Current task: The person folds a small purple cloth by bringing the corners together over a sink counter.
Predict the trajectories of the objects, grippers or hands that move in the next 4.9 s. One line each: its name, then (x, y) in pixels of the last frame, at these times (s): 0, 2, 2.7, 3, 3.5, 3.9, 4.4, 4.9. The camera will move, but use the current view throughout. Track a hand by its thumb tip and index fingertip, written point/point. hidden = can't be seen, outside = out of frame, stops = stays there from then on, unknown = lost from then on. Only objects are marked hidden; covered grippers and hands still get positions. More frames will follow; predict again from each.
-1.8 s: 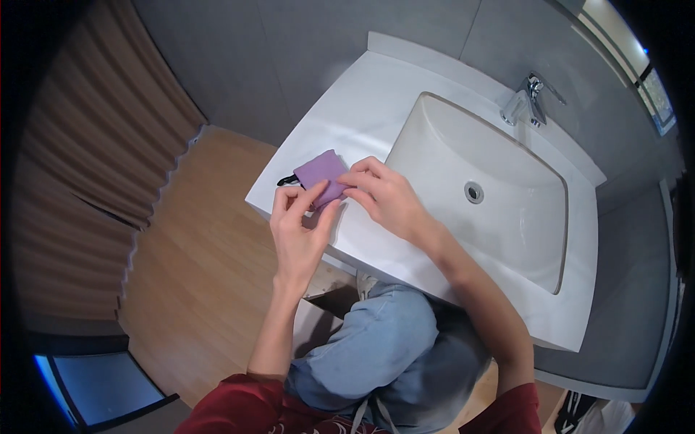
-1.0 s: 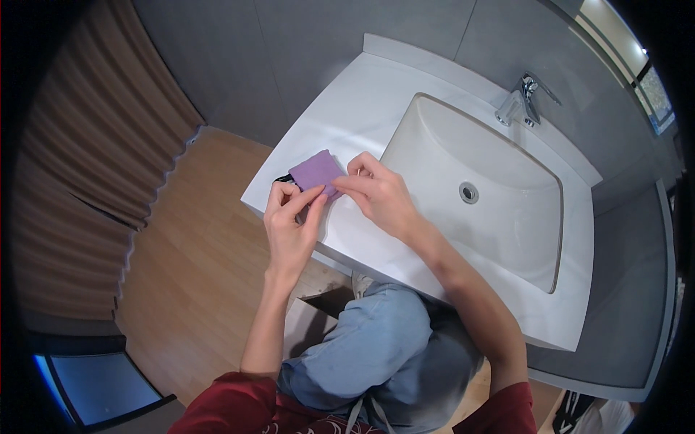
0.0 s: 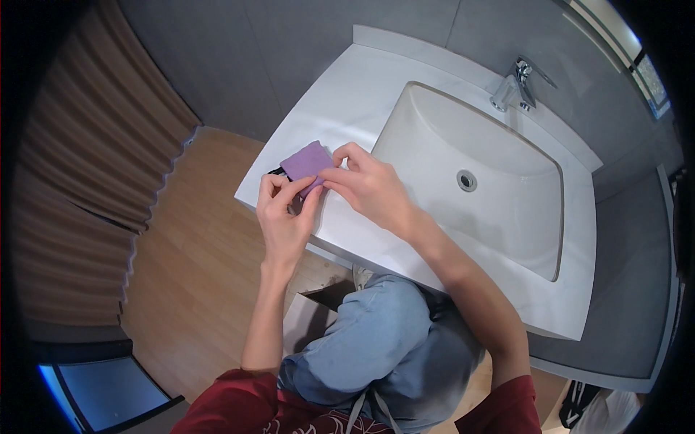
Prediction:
left hand: (316, 190)/(310, 178) (296, 193)/(293, 176) (294, 192)/(291, 176) (303, 182)/(300, 169) (293, 192)/(294, 176) (296, 189)/(296, 178) (304, 188)/(303, 173) (307, 188)/(306, 173)
right hand: (331, 186)/(328, 179) (341, 175)/(334, 173) (337, 173)/(333, 174) (327, 177)/(330, 178) (341, 174)/(341, 173) (341, 176)/(342, 176) (342, 177)/(340, 176) (337, 177)/(326, 171)

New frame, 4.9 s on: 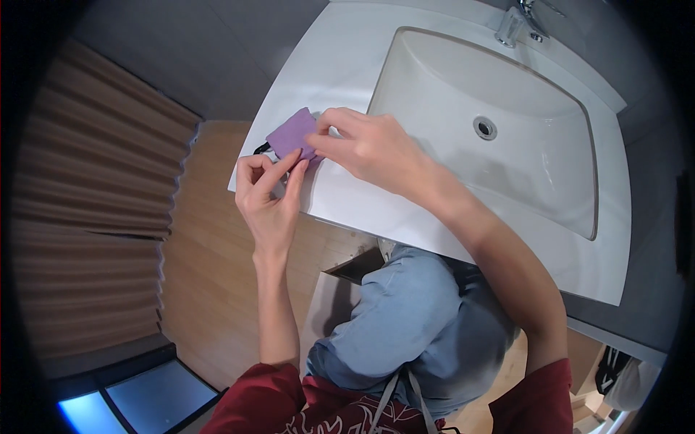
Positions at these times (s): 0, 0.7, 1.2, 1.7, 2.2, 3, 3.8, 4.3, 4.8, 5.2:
folded purple cloth with black loop: (294, 136) (297, 139) (299, 137) (298, 134) (299, 139) (296, 134) (308, 113) (303, 118) (314, 124) (306, 133)
left hand: (303, 164)/(297, 148) (294, 171)/(291, 157) (297, 164)/(292, 150) (303, 160)/(298, 149) (296, 171)/(272, 155) (315, 162)/(285, 161) (284, 144)/(276, 133) (287, 141)/(282, 132) (290, 137)/(283, 126) (310, 160)/(299, 126)
right hand: (334, 146)/(319, 142) (343, 143)/(332, 140) (337, 146)/(324, 143) (322, 155)/(320, 151) (327, 152)/(321, 128) (351, 127)/(328, 88) (373, 115)/(358, 90) (352, 132)/(345, 68) (369, 147)/(357, 97) (363, 142)/(339, 98)

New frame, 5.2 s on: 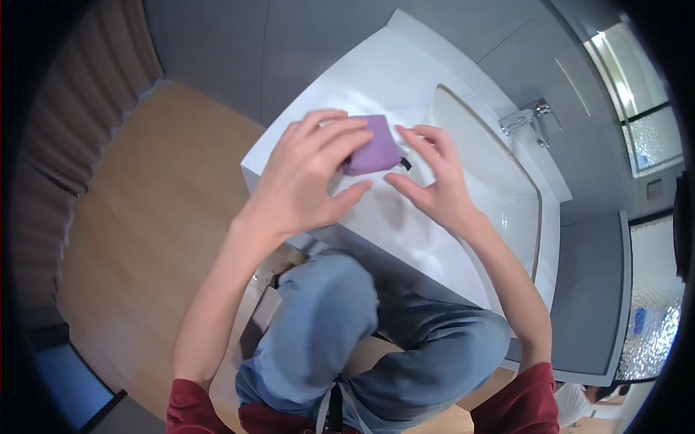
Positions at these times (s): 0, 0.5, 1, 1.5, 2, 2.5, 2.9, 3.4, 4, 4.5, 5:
folded purple cloth with black loop: (369, 145) (355, 141) (348, 144) (355, 145) (360, 147) (360, 144) (361, 146) (360, 144) (355, 146) (326, 136) (330, 130)
left hand: (356, 172)/(369, 135) (349, 172)/(355, 153) (343, 178)/(346, 152) (346, 183)/(349, 157) (346, 177)/(344, 124) (350, 182)/(357, 153) (340, 184)/(338, 160) (342, 176)/(344, 156) (343, 179)/(347, 156) (283, 152)/(290, 139) (315, 162)/(315, 147)
right hand: (396, 174)/(401, 127) (371, 170)/(376, 141) (368, 174)/(369, 162) (368, 182)/(374, 152) (360, 178)/(365, 119) (369, 175)/(373, 153) (386, 181)/(391, 153) (387, 180)/(388, 151) (380, 176)/(376, 160) (343, 161)/(348, 142) (347, 156)/(340, 150)

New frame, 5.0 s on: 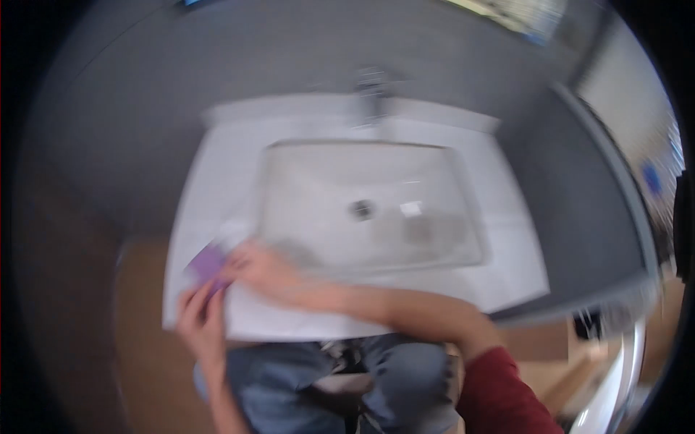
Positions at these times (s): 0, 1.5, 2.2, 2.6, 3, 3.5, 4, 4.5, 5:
left hand: (217, 292)/(210, 283) (229, 297)/(214, 285) (230, 295)/(220, 286) (231, 295)/(222, 289) (228, 297)/(213, 290) (228, 296)/(211, 290) (226, 295)/(217, 282) (226, 295)/(218, 283) (219, 260)/(208, 249)
right hand: (226, 280)/(227, 273) (256, 274)/(246, 271) (256, 275)/(242, 275) (255, 280)/(242, 279) (254, 274)/(247, 270) (254, 276)/(244, 263) (252, 273)/(240, 268) (251, 276)/(242, 268) (255, 248)/(247, 241)

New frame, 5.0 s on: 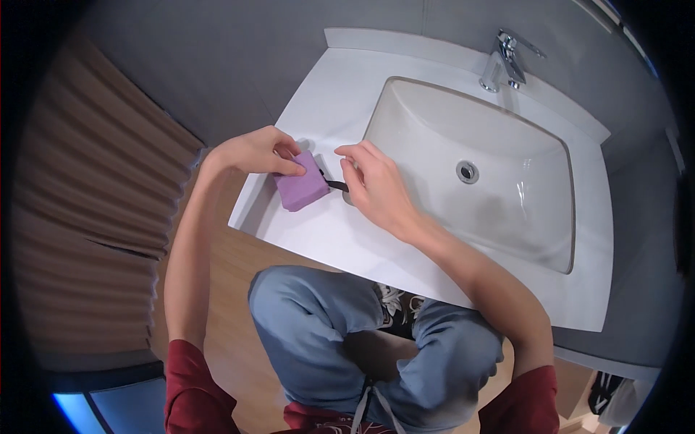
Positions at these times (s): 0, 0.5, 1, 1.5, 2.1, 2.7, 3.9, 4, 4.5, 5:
folded purple cloth with black loop: (300, 181) (289, 185) (288, 217) (316, 211) (309, 213) (303, 211) stops
left hand: (303, 169)/(294, 157) (279, 202)/(282, 176) (283, 231)/(264, 198) (290, 211)/(295, 189) (316, 247)/(305, 226) (308, 240)/(303, 231) (302, 240)/(298, 230) (303, 238)/(298, 226) (308, 235)/(304, 221) (309, 236)/(308, 226)
right hand: (347, 164)/(340, 156) (323, 198)/(321, 154) (313, 224)/(299, 189) (347, 232)/(325, 209) (341, 232)/(332, 220) (333, 232)/(325, 222) (331, 228)/(328, 219) (332, 227)/(330, 217) (328, 229)/(314, 216) (330, 226)/(322, 217)

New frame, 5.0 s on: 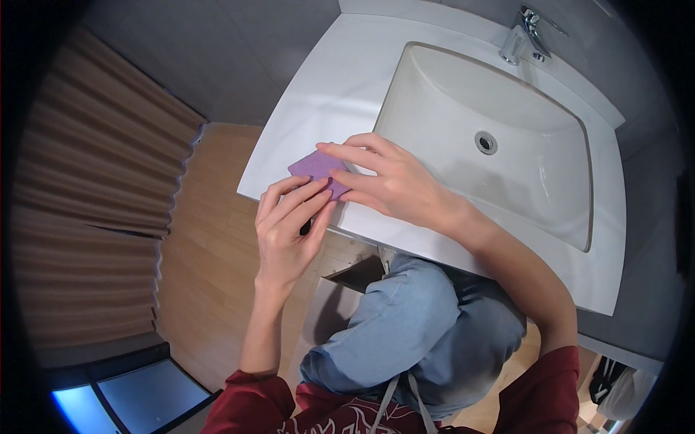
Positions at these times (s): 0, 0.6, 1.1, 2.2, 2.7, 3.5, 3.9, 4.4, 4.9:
folded purple cloth with black loop: (320, 175) (322, 176) (321, 172) (324, 176) (314, 163) (324, 148) (331, 145) (340, 145) (336, 147)
left hand: (328, 203)/(328, 191) (318, 210)/(314, 195) (322, 204)/(322, 195) (310, 210)/(308, 204) (279, 183)/(276, 173) (303, 166)/(295, 141) (306, 155)/(307, 131) (307, 152)/(304, 135) (301, 158)/(301, 154)
right hand: (350, 192)/(342, 181) (347, 200)/(340, 188) (344, 201)/(338, 193) (362, 189)/(365, 183) (363, 180)/(356, 163) (374, 149)/(357, 134) (367, 167)/(340, 155) (375, 161)/(356, 150) (376, 163)/(354, 151)

